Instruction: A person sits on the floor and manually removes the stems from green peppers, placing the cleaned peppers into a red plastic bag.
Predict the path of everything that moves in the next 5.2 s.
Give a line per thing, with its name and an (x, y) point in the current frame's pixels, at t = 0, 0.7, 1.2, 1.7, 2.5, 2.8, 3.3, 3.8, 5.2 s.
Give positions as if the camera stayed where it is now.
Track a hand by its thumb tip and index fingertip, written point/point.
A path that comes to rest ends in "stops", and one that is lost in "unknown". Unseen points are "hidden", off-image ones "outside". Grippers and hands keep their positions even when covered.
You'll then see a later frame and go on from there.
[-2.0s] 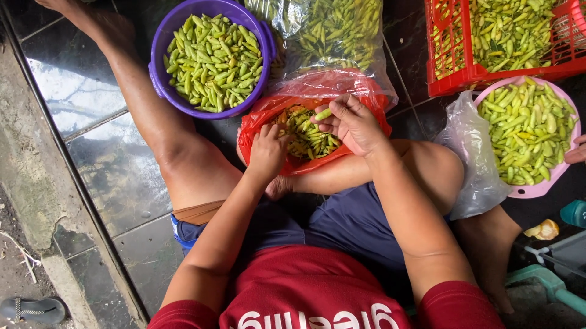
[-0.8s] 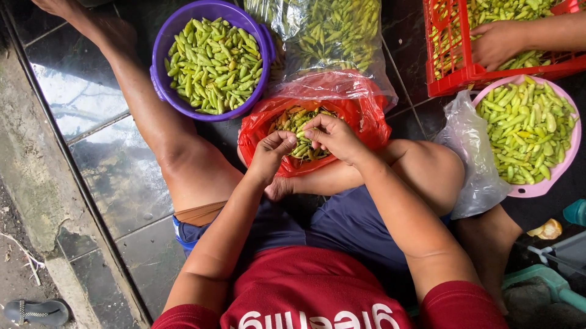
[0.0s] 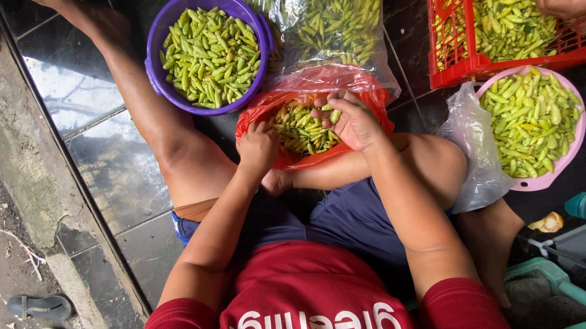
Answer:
handful of green peppers: (333, 114) (318, 126) (323, 120) (312, 122) (314, 124) (333, 116) (331, 114) (327, 116) (336, 112)
left hand: (275, 140)/(274, 137) (274, 139)/(272, 135) (281, 137)/(280, 133) (289, 118)/(289, 123) (287, 123)/(289, 131) (271, 125)/(271, 126) (292, 122)/(289, 121) (292, 120)/(289, 118) (284, 124)/(282, 119)
right hand: (331, 100)/(333, 98) (305, 126)/(303, 123) (312, 118)/(311, 117) (299, 127)/(300, 117) (302, 123)/(300, 124) (326, 106)/(323, 106) (332, 97)/(327, 99) (312, 113)/(312, 110) (335, 101)/(335, 97)

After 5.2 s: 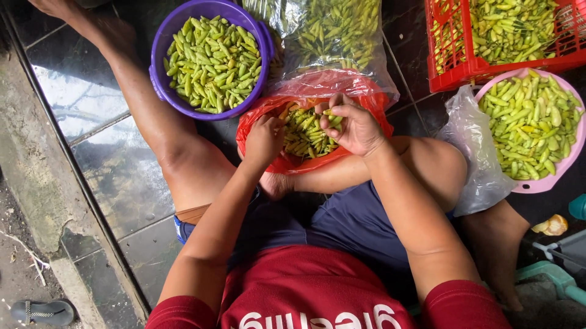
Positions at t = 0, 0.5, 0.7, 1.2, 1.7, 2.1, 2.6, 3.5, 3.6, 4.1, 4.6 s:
handful of green peppers: (333, 118) (330, 127) (325, 118) (319, 122) (317, 125) (318, 124) (316, 123) (313, 127) (313, 127) (324, 126) (337, 117)
left hand: (283, 129)/(281, 125) (293, 123)/(288, 120) (287, 124)/(287, 123) (294, 128)/(294, 129) (292, 132)/(293, 131) (293, 130)/(294, 131) (292, 130)/(292, 130) (291, 122)/(293, 126) (291, 123)/(294, 129) (277, 127)/(277, 130) (279, 128)/(280, 127)
right hand: (332, 107)/(332, 103) (319, 115)/(321, 109) (310, 118)/(313, 113) (303, 123)/(305, 121) (305, 121)/(306, 123) (302, 122)/(304, 119) (301, 124)/(302, 121) (298, 129)/(300, 122) (299, 129)/(300, 125) (321, 109)/(319, 113) (343, 91)/(336, 105)

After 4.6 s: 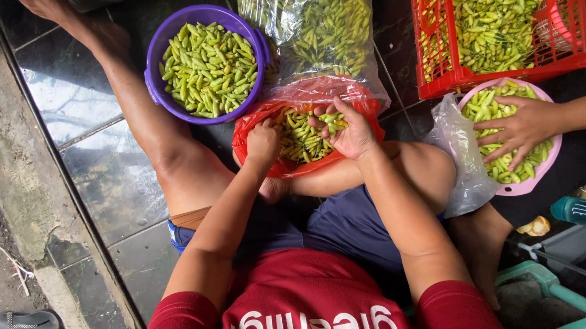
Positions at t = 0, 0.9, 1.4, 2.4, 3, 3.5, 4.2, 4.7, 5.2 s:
handful of green peppers: (332, 122) (313, 134) (314, 133) (308, 139) (310, 140) (326, 128) (333, 126) (315, 135) (317, 138)
left hand: (275, 133)/(276, 132) (290, 134)/(290, 131) (291, 133)/(291, 137) (283, 128)/(281, 132) (285, 130)/(289, 140) (277, 131)/(275, 135) (282, 142)/(280, 137) (295, 144)/(295, 146) (297, 147)/(296, 148)
right hand: (338, 97)/(331, 110) (300, 125)/(302, 126) (301, 126)/(301, 127) (295, 130)/(295, 129) (298, 128)/(300, 132) (326, 104)/(324, 113) (339, 95)/(326, 114) (299, 127)/(299, 130) (310, 115)/(310, 124)

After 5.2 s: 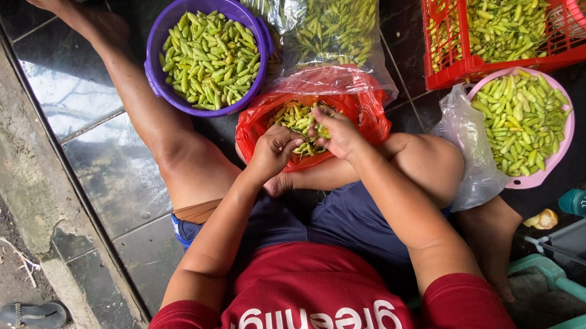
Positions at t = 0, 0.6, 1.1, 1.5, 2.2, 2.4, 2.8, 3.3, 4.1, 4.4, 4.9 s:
handful of green peppers: (321, 131) (340, 116) (331, 122) (319, 126) (339, 115) (341, 114) (329, 123) (318, 129) (333, 122) (334, 118) (329, 124)
left hand: (301, 139)/(300, 141) (282, 116)/(286, 109) (295, 116)/(289, 114) (298, 134)/(297, 132) (276, 128)/(273, 125) (279, 121)/(274, 116) (282, 121)/(278, 119) (296, 135)/(293, 133) (306, 157)/(304, 155) (284, 129)/(282, 128) (273, 123)/(269, 122)
right hand: (315, 107)/(314, 116) (340, 92)/(334, 96) (320, 107)/(320, 104) (305, 119)/(306, 120) (338, 91)/(335, 98) (341, 93)/(335, 93) (317, 110)/(319, 106) (305, 120)/(306, 119) (326, 98)/(323, 105) (331, 94)/(327, 98) (324, 103)/(326, 105)

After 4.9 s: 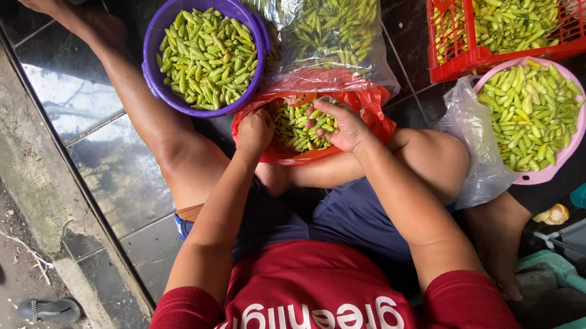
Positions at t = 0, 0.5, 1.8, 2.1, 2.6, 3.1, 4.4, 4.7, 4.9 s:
handful of green peppers: (323, 122) (322, 123) (314, 128) (312, 127) (231, 70) hidden hidden hidden hidden
left hand: (271, 121)/(266, 121) (275, 121)/(270, 117) (273, 109)/(277, 115) (276, 117)/(272, 115) (277, 118)/(272, 115) (269, 120)/(268, 118) (289, 108)/(281, 111) (310, 160)/(303, 156) (301, 164)/(296, 161)
right hand: (318, 101)/(320, 103) (313, 105)/(317, 105) (305, 109)/(307, 111) (303, 107)/(306, 110) (231, 48)/(232, 46) (190, 63)/(184, 30) (303, 136)/(278, 116) (322, 139)/(304, 132) (336, 137)/(328, 136)

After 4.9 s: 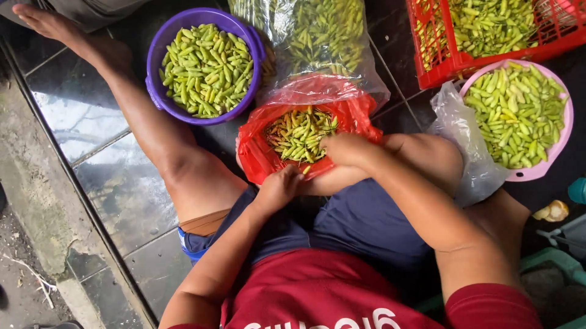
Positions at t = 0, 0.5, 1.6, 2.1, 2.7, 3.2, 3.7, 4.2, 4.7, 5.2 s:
handful of green peppers: hidden (300, 150) (311, 128) (307, 141) (318, 129) (321, 133) (318, 145) (317, 143) (305, 149) (307, 152)
left hand: (301, 179)/(297, 177) (298, 155)/(297, 155) (293, 147)/(293, 145) (297, 145)/(298, 152) (295, 152)/(294, 158) (286, 161)/(280, 158) (286, 152)/(281, 148) (289, 167)/(279, 166) (296, 160)/(289, 159) (294, 157)/(293, 155)
right hand: (333, 151)/(326, 151) (299, 150)/(299, 148) (311, 133)/(310, 126) (310, 133)/(309, 135) (322, 118)/(317, 127) (324, 118)/(320, 120) (312, 126)/(310, 128) (318, 116)/(304, 131) (297, 145)/(297, 144) (302, 142)/(298, 141)

